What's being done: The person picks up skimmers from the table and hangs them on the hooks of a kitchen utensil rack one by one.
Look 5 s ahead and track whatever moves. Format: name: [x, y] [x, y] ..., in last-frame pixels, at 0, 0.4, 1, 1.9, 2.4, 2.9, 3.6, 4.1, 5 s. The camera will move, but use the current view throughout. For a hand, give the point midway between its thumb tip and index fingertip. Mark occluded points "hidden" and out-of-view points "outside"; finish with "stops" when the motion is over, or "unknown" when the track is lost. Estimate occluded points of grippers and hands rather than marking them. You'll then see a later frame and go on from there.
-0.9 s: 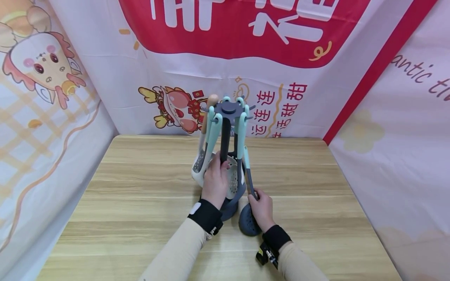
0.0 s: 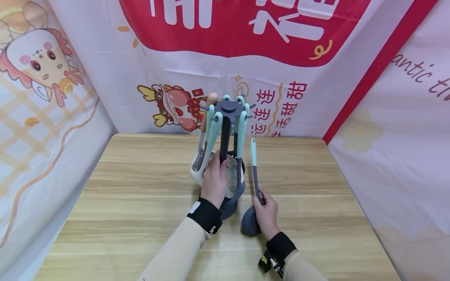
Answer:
dark gray skimmer with mint handle: [256, 183] [259, 183] [263, 184] [271, 189] [272, 192] [268, 195] [266, 197] [264, 197] [262, 196]
right hand: [253, 192] [255, 194] [258, 197] [264, 204] [265, 206] [262, 209] [259, 210] [258, 209] [255, 207]

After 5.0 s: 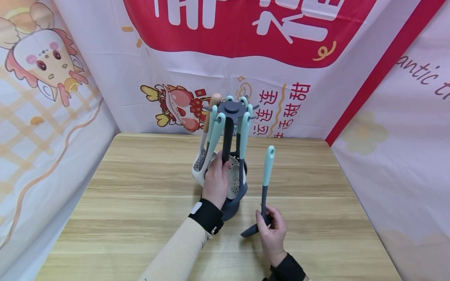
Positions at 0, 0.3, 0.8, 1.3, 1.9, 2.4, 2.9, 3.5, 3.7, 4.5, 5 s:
dark gray skimmer with mint handle: [264, 197] [263, 196] [259, 195] [254, 194] [244, 188] [240, 183] [241, 180] [242, 178] [242, 178] [241, 177] [240, 175]
right hand: [256, 208] [256, 208] [251, 208] [246, 208] [237, 202] [234, 198] [234, 197] stops

